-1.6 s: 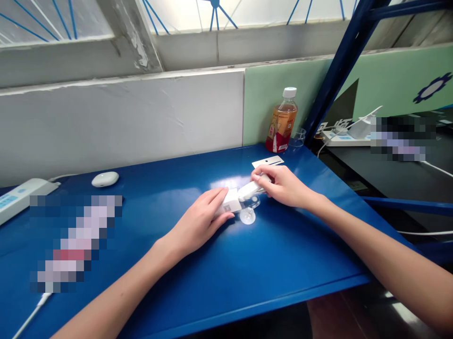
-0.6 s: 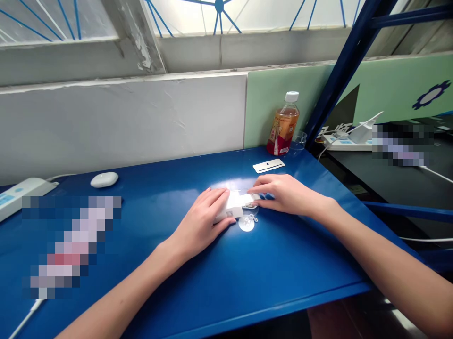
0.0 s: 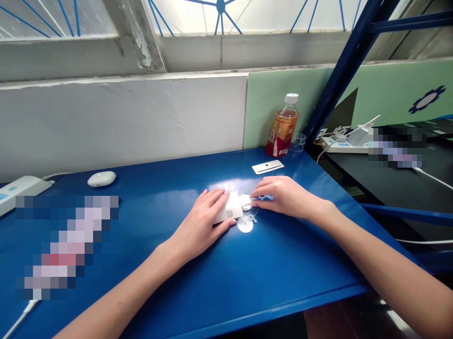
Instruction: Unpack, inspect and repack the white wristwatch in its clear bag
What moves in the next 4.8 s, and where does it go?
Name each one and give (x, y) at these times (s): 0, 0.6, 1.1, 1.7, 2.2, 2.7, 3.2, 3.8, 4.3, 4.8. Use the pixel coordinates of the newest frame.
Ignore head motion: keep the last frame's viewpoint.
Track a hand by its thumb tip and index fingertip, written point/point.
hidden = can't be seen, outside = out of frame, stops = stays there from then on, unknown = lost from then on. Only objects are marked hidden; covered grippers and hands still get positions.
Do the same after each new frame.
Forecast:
white wristwatch: (246, 202) hidden hidden hidden hidden hidden hidden (244, 188) (249, 192) (249, 197)
clear plastic bag with white insert: (232, 207) (233, 207) (234, 207) (234, 207) (232, 209) (233, 208) (233, 207) (236, 196) (245, 200) (245, 207)
left hand: (234, 220)/(233, 196) (233, 218)/(233, 196) (235, 221)/(234, 197) (237, 225)/(234, 197) (238, 226)/(234, 197) (235, 222)/(234, 197) (232, 218)/(232, 197) (220, 208)/(228, 183) (231, 206)/(230, 190) (231, 204)/(233, 196)
right hand: (253, 204)/(252, 203) (263, 207)/(256, 213) (261, 213)/(246, 217) (250, 208)/(243, 203) (245, 214)/(240, 209) (242, 220)/(238, 209) (257, 194)/(239, 194) (256, 186)/(248, 180) (253, 179)/(247, 179) (255, 184)/(247, 183)

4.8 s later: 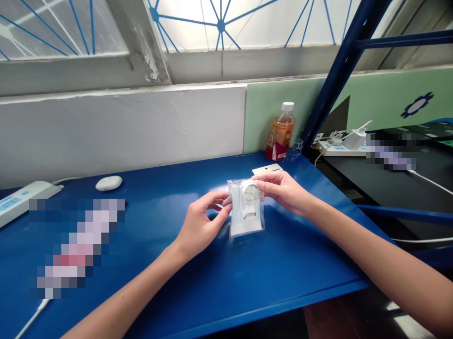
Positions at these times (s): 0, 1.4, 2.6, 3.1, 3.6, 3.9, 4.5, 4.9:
white wristwatch: (249, 198) (247, 207) (240, 208) stops
clear plastic bag with white insert: (246, 207) (245, 213) (240, 215) (234, 212) stops
left hand: (233, 205)/(235, 197) (239, 231)/(233, 189) (240, 243)/(234, 196) (223, 214)/(221, 189) (229, 230)/(223, 198) stops
right hand: (255, 186)/(248, 185) (254, 226)/(242, 193) (255, 237)/(239, 192) (252, 206)/(246, 193) (253, 225)/(243, 193) stops

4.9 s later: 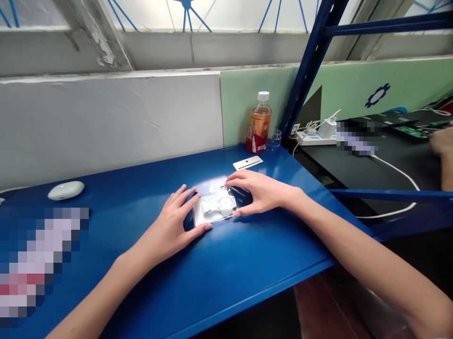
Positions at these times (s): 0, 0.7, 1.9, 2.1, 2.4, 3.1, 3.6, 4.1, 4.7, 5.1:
clear plastic bag with white insert: (214, 207) (216, 207) (219, 193) (216, 207) stops
left hand: (209, 226)/(203, 194) (212, 226)/(201, 193) (201, 207)/(212, 191) (199, 205)/(205, 195) (213, 220)/(210, 192) (209, 223)/(211, 195) (211, 228)/(210, 197) stops
right hand: (235, 218)/(223, 188) (237, 220)/(226, 188) (228, 198)/(219, 192) (226, 192)/(224, 191) (224, 193)/(228, 194) (231, 216)/(223, 193) (232, 208)/(227, 192) (236, 200)/(229, 198) stops

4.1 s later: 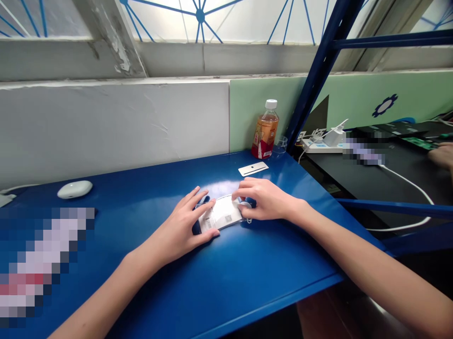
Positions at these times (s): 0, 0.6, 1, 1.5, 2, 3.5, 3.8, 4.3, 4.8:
white wristwatch: hidden hidden hidden hidden hidden (241, 187) (252, 174) (253, 180) (221, 173)
clear plastic bag with white insert: (222, 214) (221, 214) (221, 213) (220, 213) (216, 213) (215, 204) (212, 208) (214, 217) (198, 217)
left hand: (217, 234)/(216, 203) (218, 233)/(217, 203) (219, 233)/(218, 203) (216, 232)/(218, 203) (210, 228)/(216, 197) (211, 219)/(211, 193) (211, 221)/(211, 196) (226, 223)/(226, 196) (226, 191)/(243, 200)
right hand: (242, 206)/(235, 204) (241, 207)/(234, 206) (240, 208)/(235, 207) (246, 202)/(237, 201) (241, 212)/(235, 211) (248, 188)/(240, 184) (254, 162)/(259, 167) (251, 162)/(246, 176) (223, 156)/(203, 155)

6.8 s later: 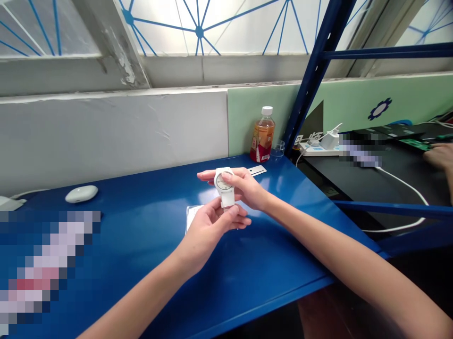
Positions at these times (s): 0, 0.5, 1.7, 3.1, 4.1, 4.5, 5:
white wristwatch: (225, 185) (229, 192) (227, 197) (233, 197) (230, 194) (232, 196) (233, 197)
left hand: (241, 204)/(243, 200) (245, 214)/(244, 214) (239, 203)/(245, 217) (243, 208)/(252, 221) (241, 206)/(250, 220) (242, 208)/(251, 219) (241, 206)/(250, 228)
right hand: (221, 174)/(204, 178) (226, 181)/(203, 180) (230, 163)/(200, 176) (228, 175)/(208, 177) (230, 190)/(213, 171) (232, 194)/(212, 175) (234, 187)/(210, 175)

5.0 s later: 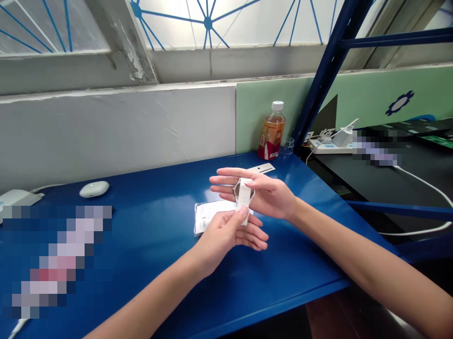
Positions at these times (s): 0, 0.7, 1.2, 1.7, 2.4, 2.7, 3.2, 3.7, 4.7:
left hand: (252, 205)/(261, 228) (254, 206)/(261, 220) (252, 205)/(261, 220) (250, 207)/(259, 224) (252, 203)/(256, 222) (252, 205)/(258, 224) (252, 205)/(257, 224) (248, 202)/(252, 219) (241, 213)/(244, 208)
right hand: (245, 186)/(221, 173) (242, 191)/(222, 169) (247, 170)/(221, 173) (242, 184)/(221, 176) (249, 176)/(222, 177) (247, 176)/(220, 176) (248, 174)/(219, 177) (248, 169)/(224, 171) (251, 198)/(249, 199)

